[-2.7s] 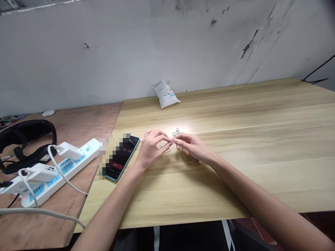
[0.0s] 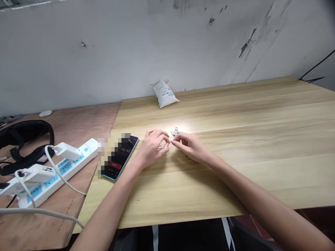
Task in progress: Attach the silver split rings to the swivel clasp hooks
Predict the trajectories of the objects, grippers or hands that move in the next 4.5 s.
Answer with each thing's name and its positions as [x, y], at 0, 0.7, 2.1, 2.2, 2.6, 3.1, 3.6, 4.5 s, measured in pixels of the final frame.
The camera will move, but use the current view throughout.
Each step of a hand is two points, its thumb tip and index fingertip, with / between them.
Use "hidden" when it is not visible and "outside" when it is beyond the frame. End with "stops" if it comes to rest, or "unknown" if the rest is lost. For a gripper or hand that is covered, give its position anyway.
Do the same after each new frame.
right hand: [173, 142]/[174, 146] [175, 141]/[168, 141] [173, 144]/[172, 146] [173, 142]/[171, 142] [172, 146]/[172, 148] [173, 143]/[172, 144] [172, 145]/[171, 143] [176, 140]/[177, 142]

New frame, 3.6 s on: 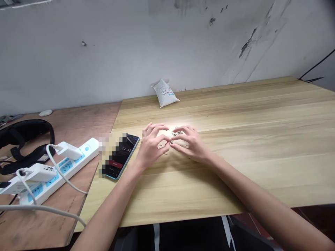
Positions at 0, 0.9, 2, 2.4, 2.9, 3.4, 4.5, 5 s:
silver swivel clasp with split ring: [171, 142] [174, 139] [197, 145] hidden hidden hidden hidden hidden
left hand: [169, 141]/[170, 142] [169, 141]/[170, 143] [161, 144]/[163, 147] [161, 142]/[162, 145] [158, 142]/[160, 145] [160, 142]/[162, 146] [172, 139]/[173, 141] [172, 141]/[174, 141]
right hand: [173, 144]/[172, 142] [177, 140]/[177, 141] [204, 155]/[199, 147] [189, 157]/[185, 147] [178, 147]/[173, 139] [176, 135]/[177, 134] [172, 136]/[170, 140] [174, 141]/[170, 141]

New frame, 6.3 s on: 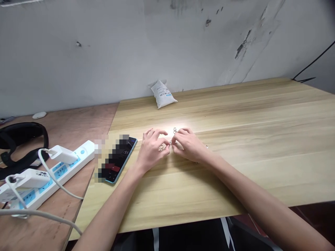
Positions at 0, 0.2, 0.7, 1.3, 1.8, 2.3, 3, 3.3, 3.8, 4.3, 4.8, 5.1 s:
left hand: [167, 145]/[169, 147] [168, 145]/[170, 147] [162, 139]/[163, 140] [166, 140]/[168, 140] [163, 145]/[163, 148] [161, 149]/[160, 151] [164, 146]/[163, 148] [166, 143]/[169, 143] [168, 145]/[169, 145] [168, 144]/[170, 144] [165, 143]/[166, 145] [165, 143]/[165, 144]
right hand: [174, 145]/[174, 146] [176, 145]/[177, 147] [172, 144]/[171, 147] [172, 142]/[170, 143] [180, 138]/[177, 140] [176, 141]/[175, 140] [172, 142]/[172, 145] [171, 143]/[170, 144] [169, 144]/[170, 146] [170, 142]/[170, 146] [171, 144]/[170, 145] [169, 144]/[167, 146]

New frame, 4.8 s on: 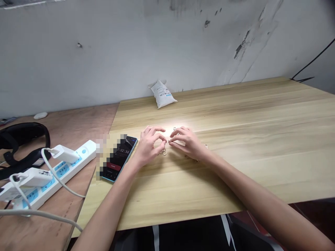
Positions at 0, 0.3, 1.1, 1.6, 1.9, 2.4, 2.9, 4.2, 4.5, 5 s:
silver swivel clasp with split ring: hidden hidden [178, 131] [179, 133] [178, 135] [170, 141] [168, 141] stops
left hand: [165, 141]/[166, 143] [165, 142]/[165, 143] [159, 148]/[159, 149] [160, 148]/[160, 149] [160, 147]/[161, 149] [167, 142]/[169, 141] stops
right hand: [170, 143]/[170, 144] [168, 143]/[167, 145] [177, 134]/[178, 134] [179, 133]/[181, 135] [178, 134]/[179, 138] [171, 140]/[172, 142] [170, 142]/[169, 142] [171, 141]/[169, 143] stops

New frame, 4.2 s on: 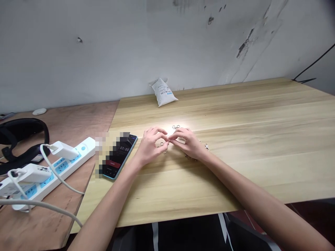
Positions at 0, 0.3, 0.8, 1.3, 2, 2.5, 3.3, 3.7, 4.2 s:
right hand: [171, 140]/[169, 142] [171, 140]/[170, 141] [170, 141]/[170, 143] [171, 138]/[170, 141] [171, 140]/[169, 143] [169, 144]/[169, 149] [172, 138]/[170, 141] stops

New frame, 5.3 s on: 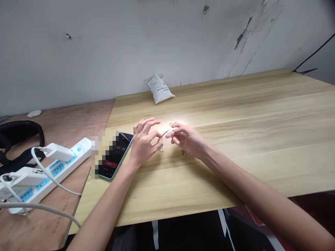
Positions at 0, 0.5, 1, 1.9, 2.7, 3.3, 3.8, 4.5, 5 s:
silver swivel clasp with split ring: [164, 134] [165, 138] [166, 137] [178, 145] hidden hidden hidden hidden hidden
silver swivel clasp with split ring: [172, 124] [172, 124] [172, 124] [172, 124] [165, 133] [167, 139] [163, 143] [168, 133] [173, 136]
left hand: [161, 137]/[162, 140] [163, 139]/[162, 142] [161, 138]/[160, 142] [156, 142]/[156, 145] [161, 137]/[164, 134] [166, 141]/[166, 146] [161, 137]/[161, 140] [161, 136]/[163, 139] [155, 139]/[155, 142]
right hand: [175, 130]/[174, 129] [169, 135]/[170, 138] [172, 137]/[174, 144] [178, 140]/[180, 143] [167, 134]/[168, 137] [171, 138]/[170, 143] [168, 144]/[165, 147] [173, 133]/[172, 135] [176, 133]/[176, 135]

